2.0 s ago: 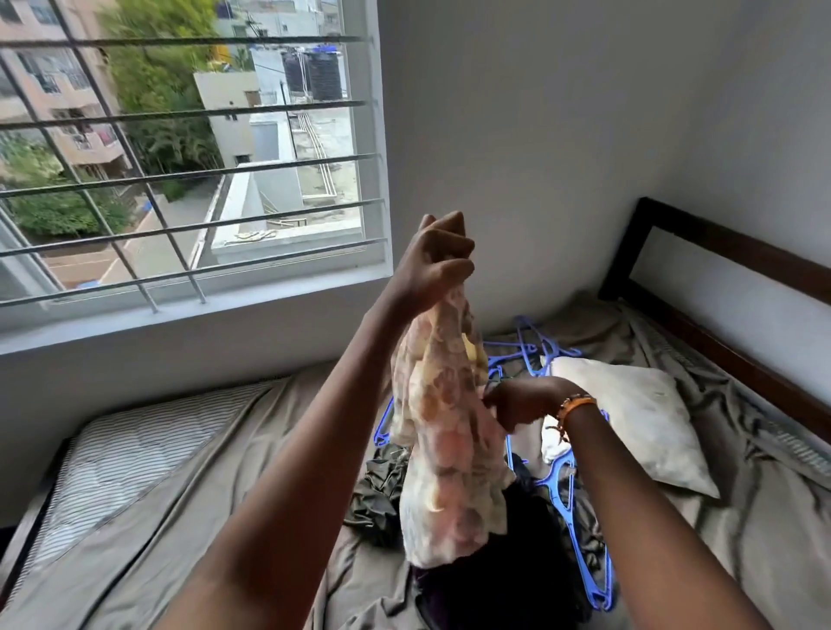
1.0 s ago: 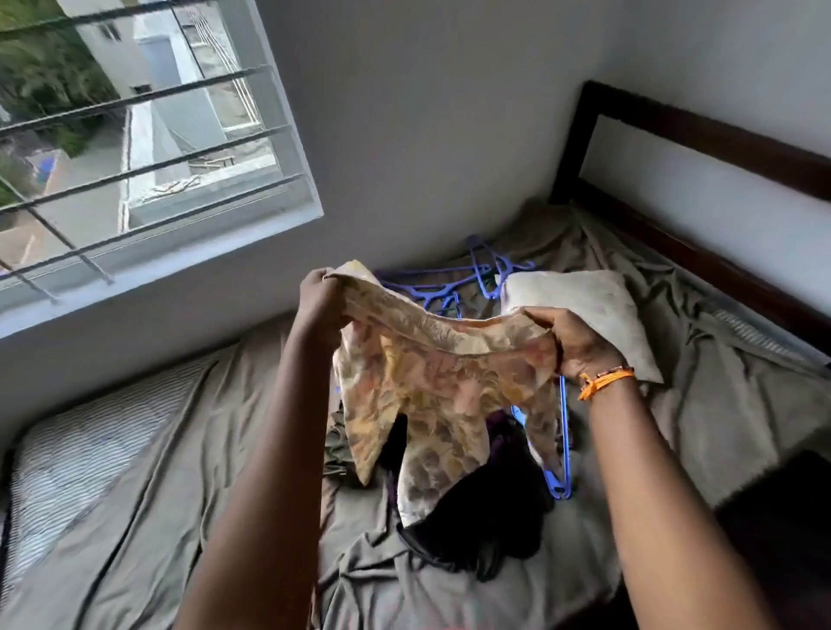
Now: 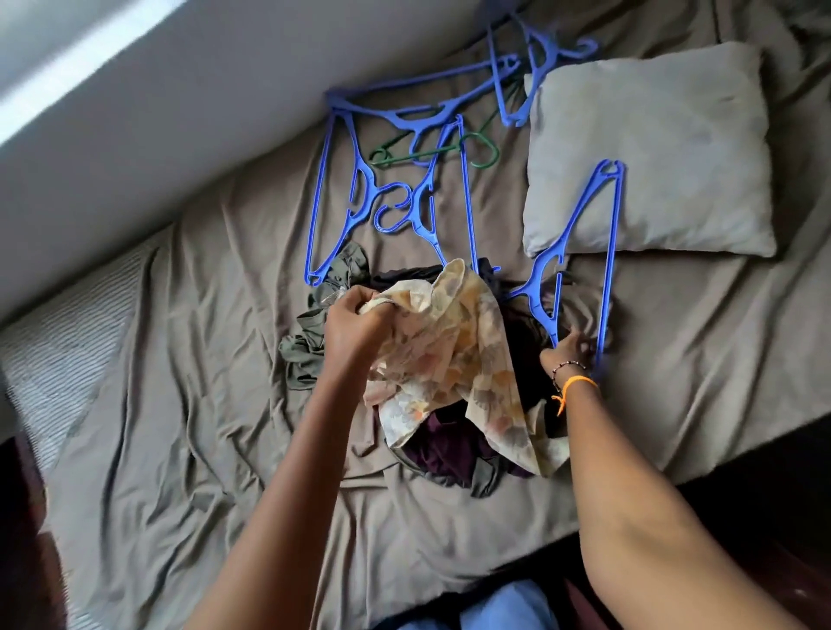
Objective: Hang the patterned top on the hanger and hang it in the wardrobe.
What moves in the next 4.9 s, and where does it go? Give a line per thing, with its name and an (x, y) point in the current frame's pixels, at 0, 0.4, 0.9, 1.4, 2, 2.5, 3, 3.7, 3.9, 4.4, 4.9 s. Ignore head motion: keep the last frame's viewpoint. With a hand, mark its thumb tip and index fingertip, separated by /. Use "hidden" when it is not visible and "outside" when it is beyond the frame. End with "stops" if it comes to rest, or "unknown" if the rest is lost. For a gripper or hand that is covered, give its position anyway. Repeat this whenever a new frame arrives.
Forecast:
cream floral patterned top: (441, 357) (427, 383) (325, 516) (166, 612) (135, 598) (313, 478) (351, 498) (305, 557) outside outside outside
blue plastic hanger: (575, 260) (587, 282) hidden hidden outside (268, 446) (332, 514) hidden hidden outside hidden
left hand: (391, 313)/(390, 310) (377, 315)/(378, 319) (184, 245)/(199, 267) outside outside outside (36, 286)/(40, 243) (52, 272)/(113, 233) (61, 430)/(163, 293) outside/(357, 593) unknown
right hand: (546, 357)/(571, 332) (558, 328)/(569, 300) (358, 308)/(340, 270) (370, 185)/(389, 198) (258, 248)/(327, 160) (579, 288)/(644, 206) (575, 274)/(558, 343) unknown

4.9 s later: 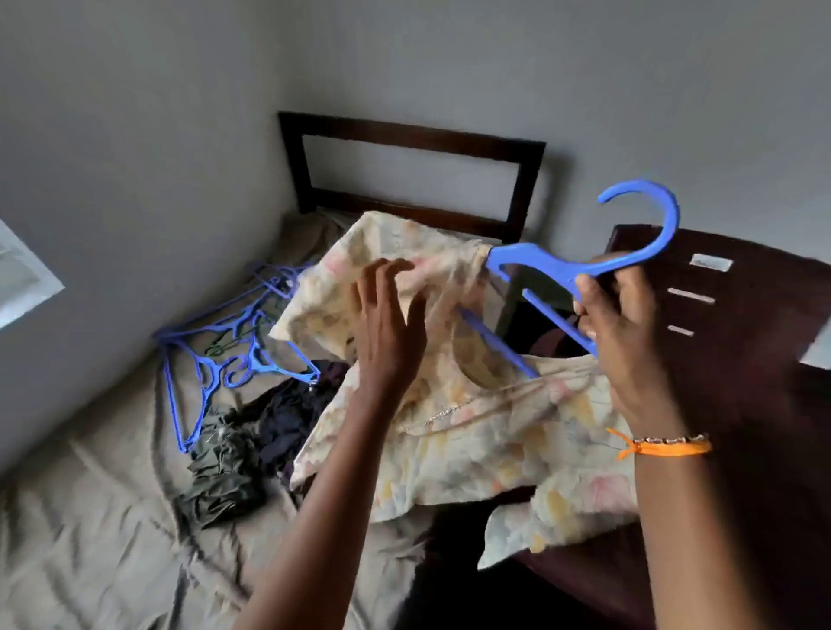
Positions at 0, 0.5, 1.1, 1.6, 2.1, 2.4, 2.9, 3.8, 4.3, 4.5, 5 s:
cream floral patterned top: (467, 422) outside hidden hidden hidden hidden hidden hidden hidden hidden hidden
left hand: (423, 290)/(410, 266) outside unknown

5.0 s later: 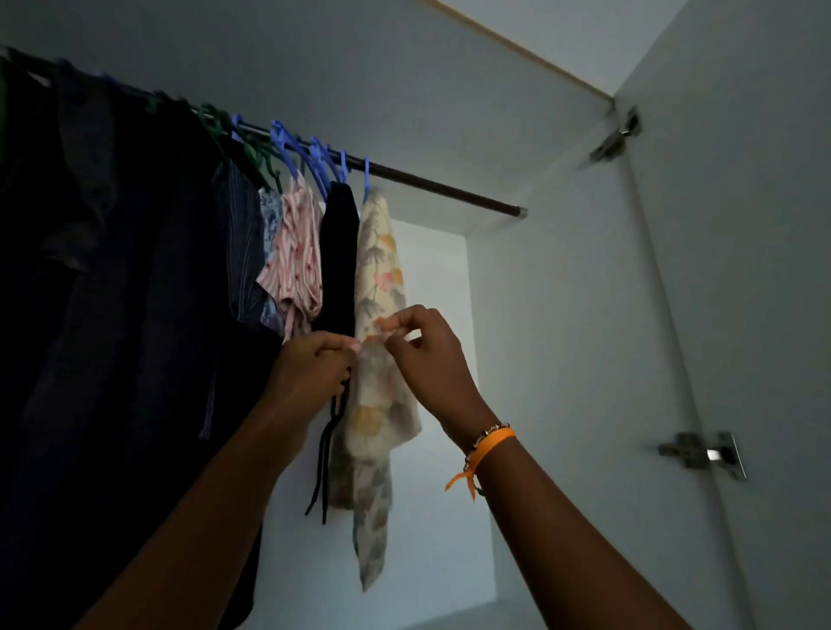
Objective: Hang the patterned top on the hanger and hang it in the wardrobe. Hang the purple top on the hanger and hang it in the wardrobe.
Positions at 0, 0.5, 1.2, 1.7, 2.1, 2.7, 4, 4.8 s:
left hand: (354, 345)/(365, 346) outside unknown
right hand: (390, 337)/(384, 331) outside unknown

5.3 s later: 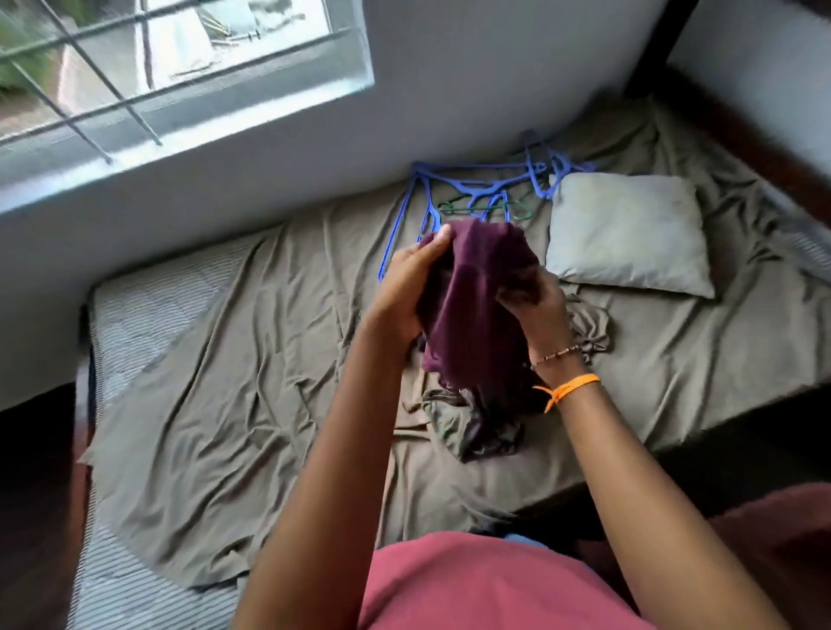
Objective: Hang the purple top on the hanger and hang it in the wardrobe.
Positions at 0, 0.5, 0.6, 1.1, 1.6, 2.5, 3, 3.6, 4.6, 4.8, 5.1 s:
purple top with tree print: (478, 312) (496, 240) (504, 243) (535, 254) (497, 286) (474, 307) (459, 333) (451, 352) (449, 362) (442, 354) (448, 350)
blue plastic hanger: (497, 208) (497, 208) (497, 208) (497, 208) (497, 208) (497, 208) (497, 208) (497, 208) (471, 258) (486, 224) (614, 103)
left hand: (452, 235)/(468, 247) (369, 90)/(415, 93) (422, 129)/(418, 102) (499, 198)/(484, 189) (471, 220)/(453, 215) (472, 172)/(452, 195) (402, 225)/(418, 217) (393, 259)/(395, 267) (397, 307)/(401, 295) (400, 283)/(410, 270) (436, 227)/(439, 229)
right hand: (482, 291)/(502, 279) (579, 131)/(577, 138) (569, 121)/(566, 129) (617, 32)/(590, 34) (550, 177)/(562, 193) (555, 126)/(571, 59) (499, 249)/(488, 247) (482, 314)/(493, 310) (509, 285)/(507, 288) (503, 276)/(500, 267) (502, 248)/(505, 239)

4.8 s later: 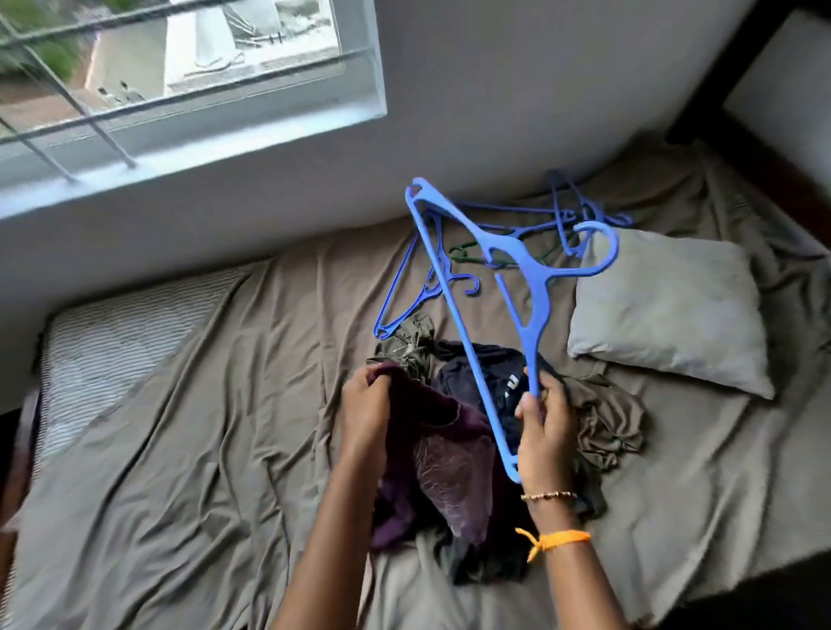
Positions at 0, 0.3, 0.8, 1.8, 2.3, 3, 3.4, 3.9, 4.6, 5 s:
purple top with tree print: (439, 461) (441, 525) (430, 617) (467, 536) (470, 581) outside outside hidden hidden hidden
blue plastic hanger: (506, 305) (737, 205) (541, 264) (569, 378) (607, 433) (578, 558) outside hidden hidden hidden
left hand: (391, 384)/(405, 369) (441, 365)/(445, 355) (433, 346)/(468, 348) (352, 364)/(368, 354) (368, 412)/(378, 407) (456, 490)/(489, 406) (514, 620)/(521, 562) unknown
right hand: (526, 393)/(522, 374) (533, 388)/(541, 390) (536, 408)/(537, 400) (663, 435)/(670, 371) (710, 499)/(735, 433) (597, 619)/(610, 606) outside unknown

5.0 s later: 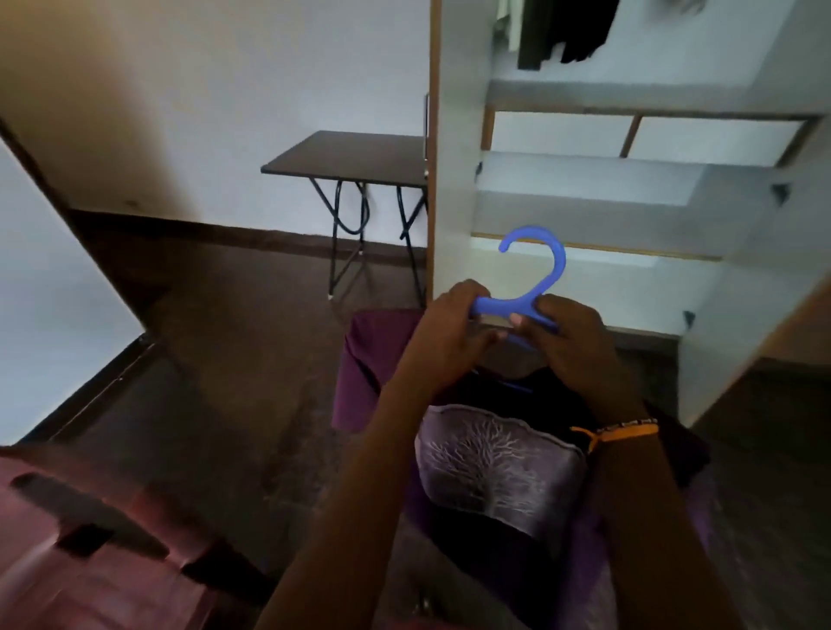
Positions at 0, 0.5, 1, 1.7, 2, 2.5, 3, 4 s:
purple top with tree print: (500, 455) (551, 304) (656, 174) outside outside outside outside outside
blue plastic hanger: (517, 316) (585, 159) (701, 30) outside outside outside outside outside
left hand: (494, 328)/(484, 310) (547, 201)/(541, 200) (632, 110)/(628, 89) outside outside outside outside outside
right hand: (508, 313)/(516, 325) (655, 293)/(653, 286) (735, 131)/(737, 144) outside outside outside outside outside

